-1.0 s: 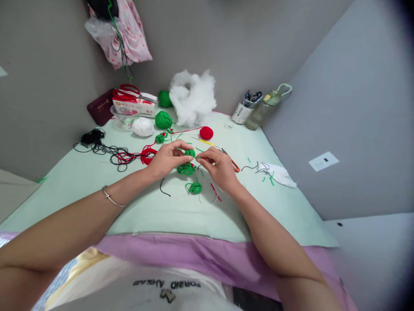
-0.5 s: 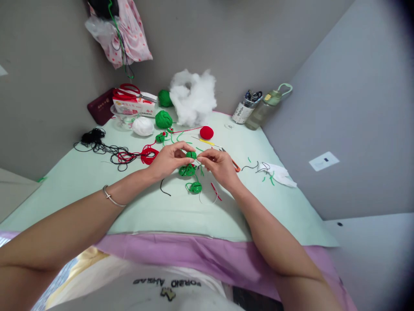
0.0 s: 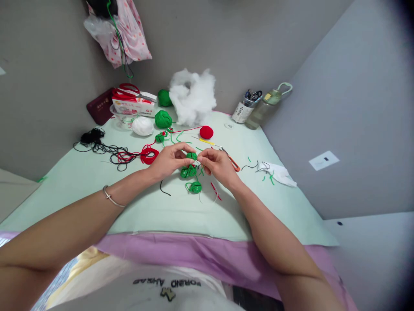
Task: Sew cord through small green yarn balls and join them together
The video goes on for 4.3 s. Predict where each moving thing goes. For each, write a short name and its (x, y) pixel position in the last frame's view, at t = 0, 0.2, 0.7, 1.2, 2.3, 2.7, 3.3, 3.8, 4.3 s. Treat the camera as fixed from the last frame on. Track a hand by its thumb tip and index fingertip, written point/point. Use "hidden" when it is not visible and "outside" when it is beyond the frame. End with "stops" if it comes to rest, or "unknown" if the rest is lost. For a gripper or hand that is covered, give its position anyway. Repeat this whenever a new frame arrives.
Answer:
cluster of small green yarn balls with red beads: (190, 166) (190, 166) (189, 164) (190, 163) (192, 163) (194, 165) (193, 179) (190, 177) (187, 166)
small loosely wound green yarn ball: (195, 187) (195, 187) (195, 187) (195, 187) (195, 187) (195, 187) (194, 198) (190, 195) (189, 196)
thin sewing needle: (197, 160) (197, 160) (196, 159) hidden hidden hidden (211, 146) (210, 147) (216, 145)
left hand: (195, 163)/(195, 155) (196, 163)/(194, 155) (195, 158)/(192, 151) (196, 159)/(191, 149) (197, 158)/(191, 150) (198, 160)/(195, 153) (202, 165)/(201, 164) (201, 167)/(202, 169) (194, 153)/(199, 155)
right hand: (197, 158)/(199, 162) (196, 158)/(199, 162) (197, 158)/(198, 163) (192, 159)/(195, 163) (194, 160)/(198, 158) (201, 158)/(197, 151) (212, 144)/(212, 147) (207, 146)/(211, 150) (219, 143)/(220, 146)

